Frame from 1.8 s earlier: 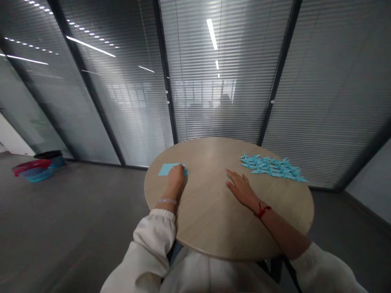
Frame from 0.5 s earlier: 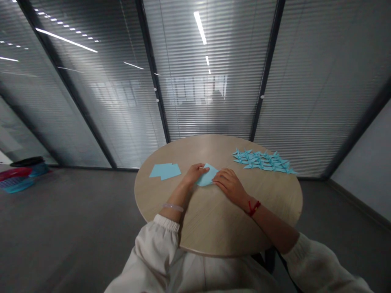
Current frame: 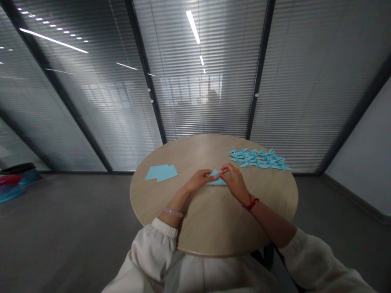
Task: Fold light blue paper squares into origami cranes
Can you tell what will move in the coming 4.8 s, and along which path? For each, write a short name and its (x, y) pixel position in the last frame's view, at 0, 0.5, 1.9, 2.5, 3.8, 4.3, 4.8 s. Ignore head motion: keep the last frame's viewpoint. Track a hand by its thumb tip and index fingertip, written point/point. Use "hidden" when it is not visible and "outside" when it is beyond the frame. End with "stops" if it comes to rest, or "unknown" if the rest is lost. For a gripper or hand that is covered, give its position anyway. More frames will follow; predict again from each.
left hand: (219, 177)/(217, 180) (218, 180)/(217, 181) (218, 180)/(218, 182) (214, 172)/(210, 170) (209, 165)/(208, 163) (205, 162)/(207, 162) (202, 160)/(204, 166)

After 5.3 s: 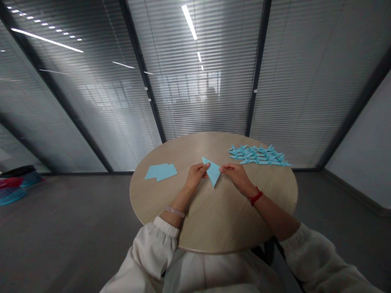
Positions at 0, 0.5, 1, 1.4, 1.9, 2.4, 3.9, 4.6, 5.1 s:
light blue paper square: (213, 172) (215, 169) (214, 167) (215, 166) (217, 162) (218, 160) (210, 170) (216, 171) (218, 173)
left hand: (212, 164)/(210, 171) (217, 168)/(214, 175) (219, 172)/(219, 179) (219, 174)/(219, 179) (220, 174)/(217, 180) (219, 173)/(214, 181) (211, 166)/(211, 170) (214, 167)/(220, 173) (220, 175)/(220, 178)
right hand: (219, 170)/(220, 169) (221, 168)/(221, 167) (221, 167)/(222, 166) (223, 166)/(223, 166) (224, 164)/(225, 164) (226, 162)/(226, 162) (218, 176)/(212, 170) (218, 170)/(218, 171) (218, 170)/(220, 169)

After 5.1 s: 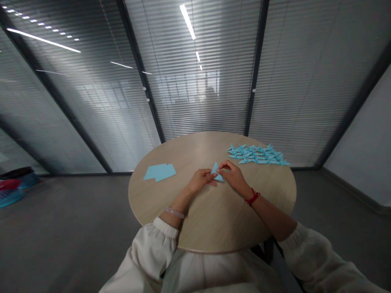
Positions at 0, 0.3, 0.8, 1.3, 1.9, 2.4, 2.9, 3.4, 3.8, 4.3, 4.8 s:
light blue paper square: (217, 173) (218, 178) (218, 179) (219, 180) (215, 169) (212, 169) (212, 168) (214, 166) (215, 165) stops
left hand: (219, 175)/(219, 178) (221, 178)/(218, 181) (221, 179)/(216, 183) (221, 178)/(217, 184) (215, 168)/(212, 171) (209, 163)/(210, 169) (209, 164)/(211, 168) (213, 165)/(212, 172) (214, 167)/(212, 174) (214, 167)/(210, 176) (206, 164)/(206, 173)
right hand: (217, 170)/(220, 169) (216, 170)/(217, 168) (217, 170)/(218, 170) (218, 169)/(218, 170) (222, 165)/(221, 164) (220, 167)/(220, 166) (220, 167)/(220, 167) (222, 166)/(222, 165) stops

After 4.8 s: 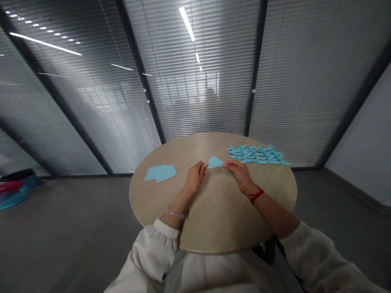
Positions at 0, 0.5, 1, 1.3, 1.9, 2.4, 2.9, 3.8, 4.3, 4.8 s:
light blue paper square: (214, 163) (211, 172) (215, 174) (216, 174) (219, 180) (213, 170) (214, 172) (214, 171) (215, 173) (213, 174)
left hand: (207, 165)/(206, 174) (210, 168)/(210, 175) (215, 171)/(212, 178) (213, 172)/(211, 179) (216, 175)/(212, 183) (211, 168)/(208, 177) (213, 173)/(211, 160) (217, 174)/(216, 166) (217, 173)/(216, 167) (214, 170)/(213, 166)
right hand: (223, 165)/(223, 165) (216, 173)/(217, 169) (216, 174)/(217, 177) (217, 171)/(216, 174) (218, 171)/(217, 174) (218, 170)/(219, 178) (219, 170)/(220, 178) (223, 167)/(224, 156) (220, 170)/(220, 169) (212, 183)/(214, 177)

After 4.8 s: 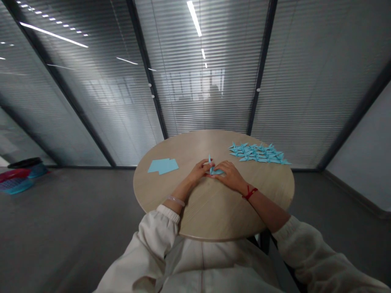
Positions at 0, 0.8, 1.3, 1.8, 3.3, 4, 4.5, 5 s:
left hand: (214, 164)/(214, 161) (209, 160)/(213, 160) (212, 166)/(213, 164) (212, 167)/(212, 167) (218, 175)/(216, 174) (216, 171)/(212, 167) (216, 171)/(212, 167) (216, 170)/(214, 170)
right hand: (212, 177)/(213, 172) (216, 168)/(217, 170) (223, 162)/(223, 165) (220, 164)/(222, 164) (216, 171)/(220, 158) (218, 169)/(220, 161) (219, 165)/(222, 161) (217, 168)/(220, 165)

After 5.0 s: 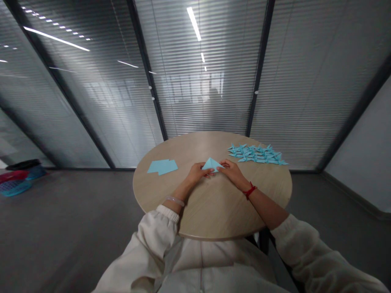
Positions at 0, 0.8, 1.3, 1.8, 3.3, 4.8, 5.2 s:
light blue paper square: (212, 164) (218, 171) (215, 168) (212, 171) (215, 160) (212, 162) (211, 166)
left hand: (215, 171)/(213, 171) (217, 174)/(214, 173) (211, 162)/(208, 168) (206, 158)/(207, 169) (217, 169)/(217, 175) (211, 162)/(207, 170) (211, 161)/(212, 168)
right hand: (216, 168)/(219, 166) (218, 165)/(218, 165) (219, 164)/(220, 164) (216, 170)/(217, 170) (221, 162)/(223, 161) (219, 164)/(218, 166) (216, 168)/(216, 170)

